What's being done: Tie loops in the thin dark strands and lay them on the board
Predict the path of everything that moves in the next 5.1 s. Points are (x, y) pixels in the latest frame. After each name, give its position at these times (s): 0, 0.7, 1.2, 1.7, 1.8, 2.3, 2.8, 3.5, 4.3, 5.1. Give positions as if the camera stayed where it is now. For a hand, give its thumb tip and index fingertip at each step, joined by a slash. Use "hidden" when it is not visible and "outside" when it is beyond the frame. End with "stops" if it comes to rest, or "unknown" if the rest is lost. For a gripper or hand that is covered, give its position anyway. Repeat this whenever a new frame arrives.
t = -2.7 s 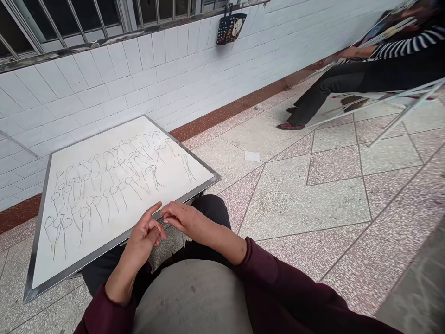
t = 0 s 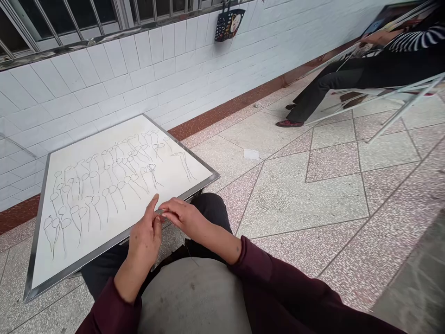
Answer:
left hand: (158, 217)/(156, 197) (155, 215)/(152, 198) (150, 214)/(151, 198) (150, 214)/(153, 198) (150, 214)/(152, 196) (151, 211)/(149, 196) (151, 211)/(147, 197) (135, 206)/(131, 195) (140, 202)/(135, 189) (138, 209)/(132, 199)
right hand: (164, 213)/(159, 212) (160, 217)/(153, 215) (157, 218)/(155, 218) (160, 220)/(153, 216) (160, 219)/(156, 215) (161, 219)/(156, 216) (163, 220)/(156, 216) (175, 216)/(169, 215) (162, 213)/(160, 215) (169, 212)/(169, 213)

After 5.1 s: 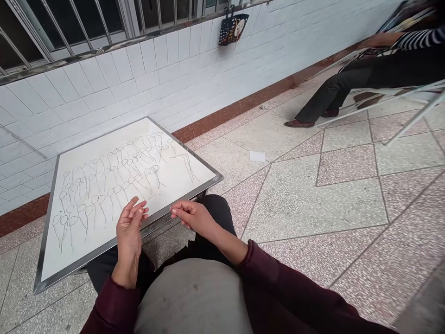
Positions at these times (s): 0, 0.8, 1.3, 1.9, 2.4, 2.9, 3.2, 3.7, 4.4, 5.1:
thin dark strand: (161, 212) (159, 208) (159, 208) (152, 211) (150, 215) (152, 210) (152, 210) (152, 214) (157, 217) (155, 221)
left hand: (141, 207)/(137, 198) (152, 210)/(148, 201) (154, 211)/(148, 196) (148, 210)/(144, 196) (150, 211)/(146, 200) (143, 207)/(141, 199) (143, 207)/(136, 199) (142, 208)/(137, 200) (156, 214)/(152, 202) (158, 216)/(153, 204)
right hand: (172, 211)/(171, 213) (165, 205)/(160, 206) (166, 203)/(161, 204) (159, 208)/(149, 210) (159, 210)/(150, 214) (158, 204)/(157, 208) (158, 206)/(156, 207) (159, 213)/(158, 212) (159, 217)/(157, 221) (158, 221)/(156, 226)

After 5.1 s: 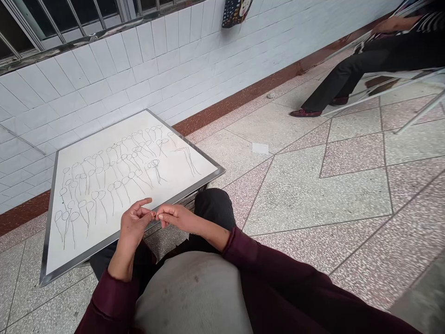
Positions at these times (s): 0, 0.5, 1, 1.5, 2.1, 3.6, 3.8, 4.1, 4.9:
thin dark strand: (155, 216) (155, 215) (154, 216) (155, 217) (164, 211) (195, 165) (194, 164) (191, 163) hidden
left hand: (158, 211)/(152, 200) (152, 210)/(147, 198) (151, 210)/(146, 198) (139, 207)/(133, 197) (143, 205)/(138, 194) (138, 211)/(136, 208) (139, 212)/(137, 208) stops
right hand: (158, 216)/(157, 221) (160, 216)/(159, 220) (163, 218)/(159, 220) (172, 218)/(169, 222) (171, 217)/(168, 212) (194, 159)/(193, 162) (193, 159)/(191, 160) (167, 175)/(167, 176) (164, 177)/(164, 179)

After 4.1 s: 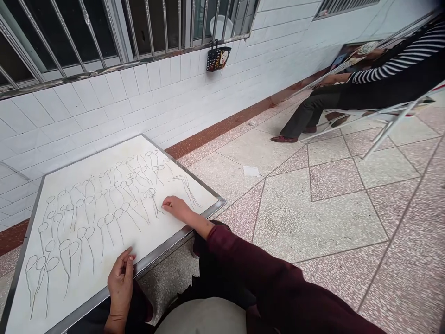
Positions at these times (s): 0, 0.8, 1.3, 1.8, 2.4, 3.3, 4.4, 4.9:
thin dark strand: (156, 201) (156, 201) (159, 203) (164, 208) (154, 257) (149, 258) (153, 256) (157, 258)
left hand: (132, 256)/(130, 250) (133, 259)/(132, 251) (132, 260)/(131, 251) (130, 255)/(128, 248) (147, 248)/(142, 232) (148, 258)/(143, 244) (150, 261)/(147, 240) (156, 261)/(154, 242)
right hand: (164, 206)/(164, 207) (160, 208)/(161, 209) (159, 198)/(161, 199) (163, 205)/(163, 207) (157, 261)/(159, 264) (153, 265)/(151, 251) (157, 254)/(151, 248) (159, 252)/(156, 252)

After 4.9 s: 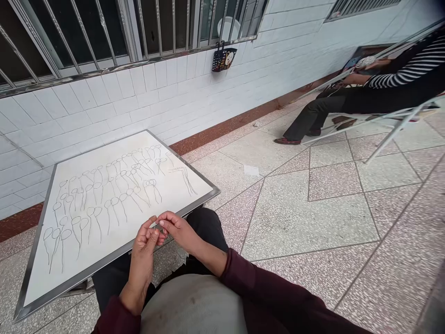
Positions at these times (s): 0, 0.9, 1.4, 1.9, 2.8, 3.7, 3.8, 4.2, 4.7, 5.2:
thin dark strand: (157, 226) (162, 236) (167, 227) (164, 235) (163, 242) (159, 235) (159, 233) (161, 239) stops
left hand: (156, 227)/(155, 216) (158, 238)/(158, 222) (146, 237)/(146, 223) (163, 233)/(162, 220) (158, 248)/(157, 229) (151, 241)/(151, 223) (144, 240)/(146, 223) (151, 241)/(148, 222) (154, 244)/(150, 224) (155, 247)/(161, 233)
right hand: (159, 221)/(157, 223) (172, 228)/(164, 231) (177, 216)/(172, 219) (168, 231)/(163, 232) (176, 234)/(170, 239) (170, 231)/(166, 234) (172, 226)/(169, 229) (169, 234)/(164, 235) (163, 241)/(160, 242) (164, 241)/(162, 243)

